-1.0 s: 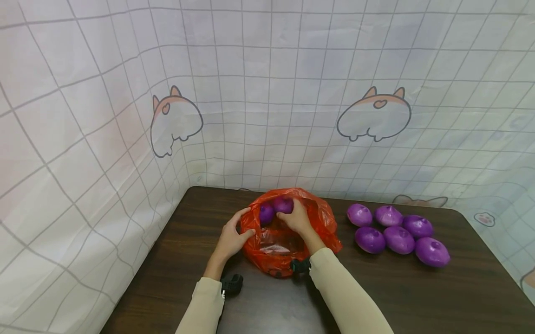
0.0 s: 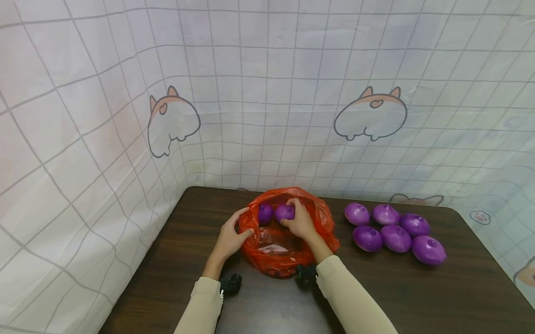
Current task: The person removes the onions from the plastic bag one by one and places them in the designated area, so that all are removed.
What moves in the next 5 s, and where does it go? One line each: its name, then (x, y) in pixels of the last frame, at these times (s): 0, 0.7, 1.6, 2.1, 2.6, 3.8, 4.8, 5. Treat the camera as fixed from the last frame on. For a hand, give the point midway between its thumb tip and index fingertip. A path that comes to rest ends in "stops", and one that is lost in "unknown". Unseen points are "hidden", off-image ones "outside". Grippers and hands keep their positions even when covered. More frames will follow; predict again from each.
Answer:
purple onion: (285, 213) (286, 223) (289, 225) (297, 226) (316, 227) (363, 246) (373, 259) (373, 261)
right hand: (283, 211) (283, 221) (286, 223) (295, 225) (313, 225) (360, 243) (368, 255) (367, 257)

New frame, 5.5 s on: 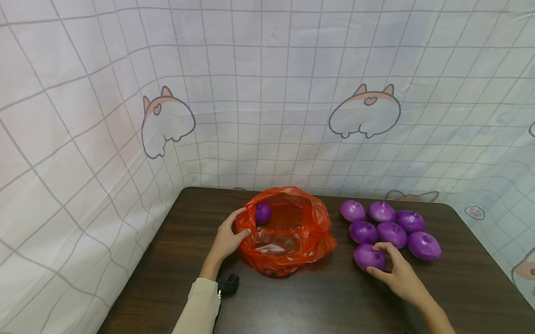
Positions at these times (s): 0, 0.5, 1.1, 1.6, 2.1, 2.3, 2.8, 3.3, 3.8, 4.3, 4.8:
right hand: (365, 254) (366, 253) (368, 253) (370, 236) (315, 222) (290, 223) (271, 216) (265, 211) (260, 209) (259, 206) (263, 210)

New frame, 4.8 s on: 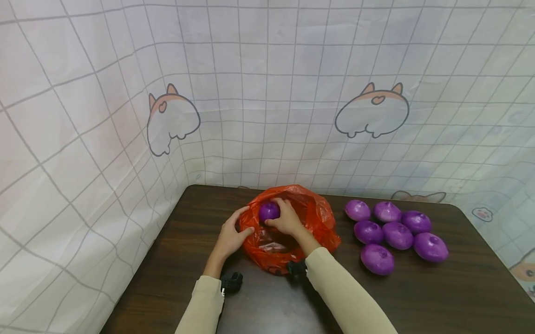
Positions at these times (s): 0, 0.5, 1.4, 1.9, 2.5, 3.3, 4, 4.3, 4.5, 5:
purple onion: (269, 212) (278, 214) (298, 223) (323, 225) (353, 232) (390, 246) (406, 254) (409, 257) (410, 259) (411, 261)
right hand: (267, 209) (275, 210) (296, 221) (320, 224) (349, 229) (385, 241) (399, 249) (401, 251) (403, 253) (404, 256)

